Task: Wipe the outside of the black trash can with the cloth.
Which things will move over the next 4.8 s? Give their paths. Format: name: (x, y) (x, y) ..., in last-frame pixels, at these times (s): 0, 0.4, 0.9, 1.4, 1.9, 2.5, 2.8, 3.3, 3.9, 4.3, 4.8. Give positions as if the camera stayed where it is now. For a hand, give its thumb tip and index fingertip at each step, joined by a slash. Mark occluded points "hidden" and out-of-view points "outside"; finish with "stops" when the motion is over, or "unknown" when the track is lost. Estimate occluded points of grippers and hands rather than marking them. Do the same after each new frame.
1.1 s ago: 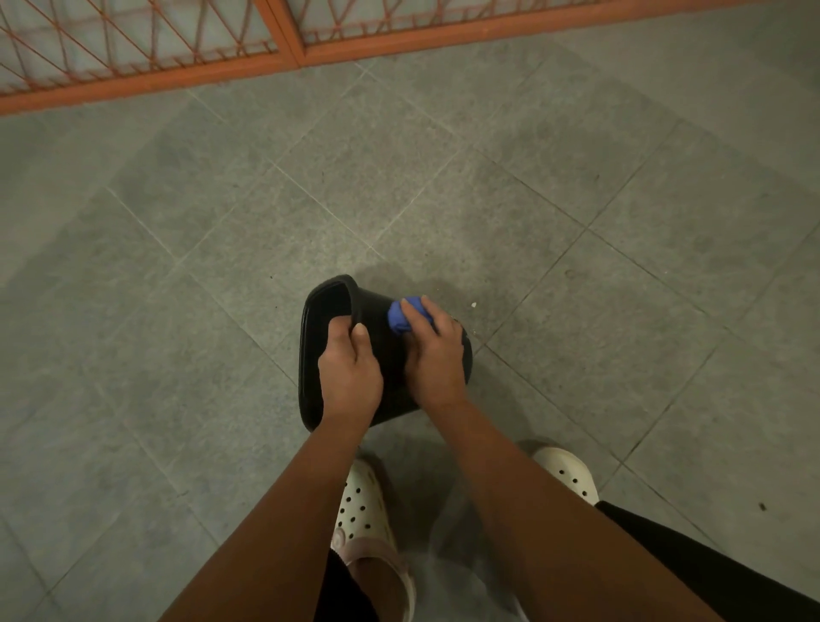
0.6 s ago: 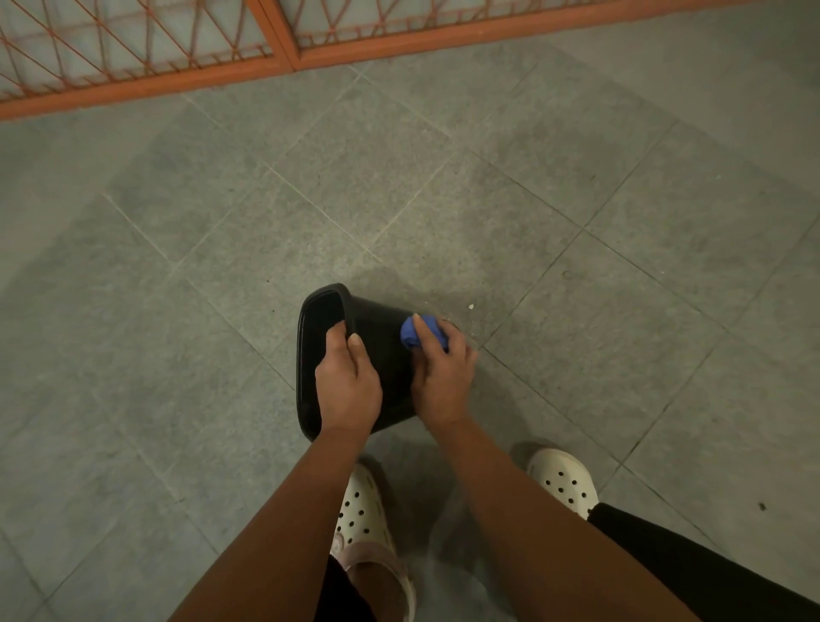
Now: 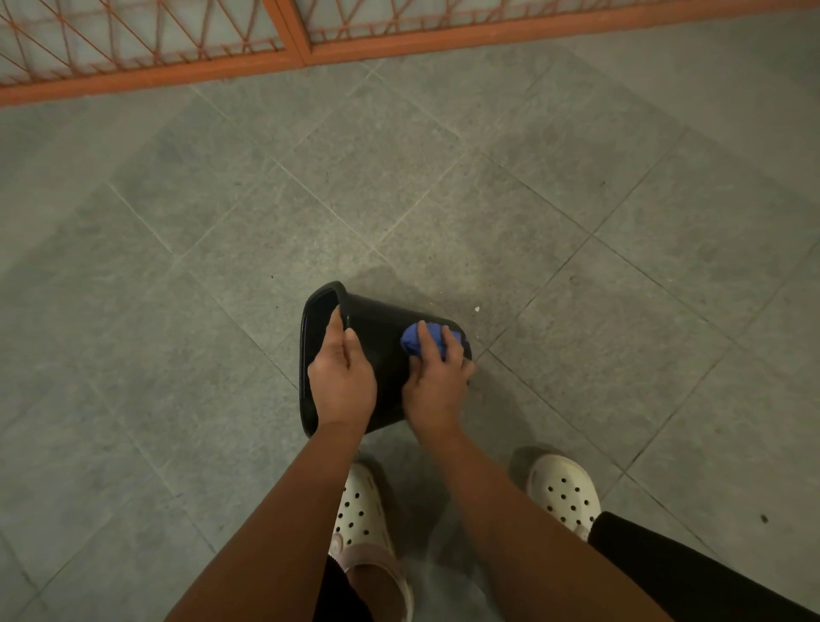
blue cloth: (428, 340) (445, 336) (442, 333) (467, 342) (463, 344) (418, 329) (452, 338) (454, 341) (436, 338) (442, 329) (453, 333)
left hand: (347, 329)/(339, 302) (351, 333)/(344, 306) (354, 332)/(346, 303) (354, 331)/(345, 305) (364, 330)/(358, 302) (351, 338)/(354, 319) (354, 335)/(367, 329) (354, 323)/(364, 318) (348, 327)/(349, 310) (348, 328)/(352, 314) (348, 330)/(355, 319)
right hand: (418, 355)/(424, 320) (442, 349)/(450, 319) (445, 343)/(451, 319) (465, 349)/(477, 335) (462, 356)/(470, 332) (415, 339)/(418, 313) (444, 346)/(457, 324) (451, 354)/(468, 327) (431, 361)/(427, 329) (453, 350)/(445, 312) (462, 351)/(459, 316)

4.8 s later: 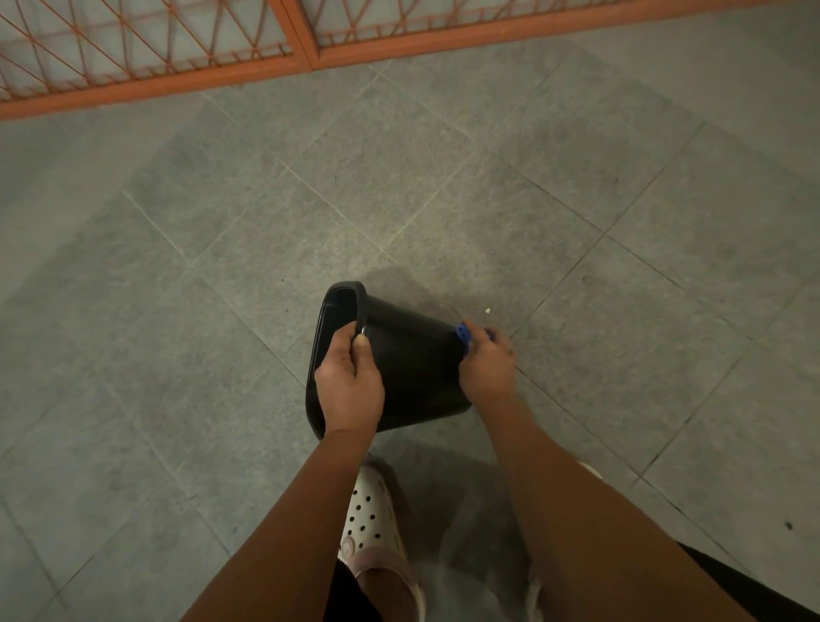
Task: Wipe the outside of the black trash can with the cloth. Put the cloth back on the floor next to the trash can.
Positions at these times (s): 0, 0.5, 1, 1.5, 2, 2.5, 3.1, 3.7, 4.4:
black trash can: (387, 359) (394, 354) (390, 301) (392, 327) (392, 334) stops
blue cloth: (464, 336) (481, 361) (472, 382) (466, 405) (473, 398) (531, 367) (546, 308) (513, 320) (519, 335)
left hand: (358, 335)/(365, 323) (384, 328)/(380, 319) (424, 339)/(431, 319) (414, 410)/(427, 392) (426, 416)/(435, 393) (516, 340)/(517, 308) (531, 300)/(532, 292) (512, 355)/(513, 353) (525, 390)/(511, 372)
right hand: (473, 355)/(469, 318) (473, 384)/(488, 359) (470, 347)/(464, 360) (468, 384)/(458, 365) (464, 378)/(470, 356) (525, 358)/(523, 350) (556, 304)/(535, 291) (516, 362)/(509, 359) (532, 402)/(533, 392)

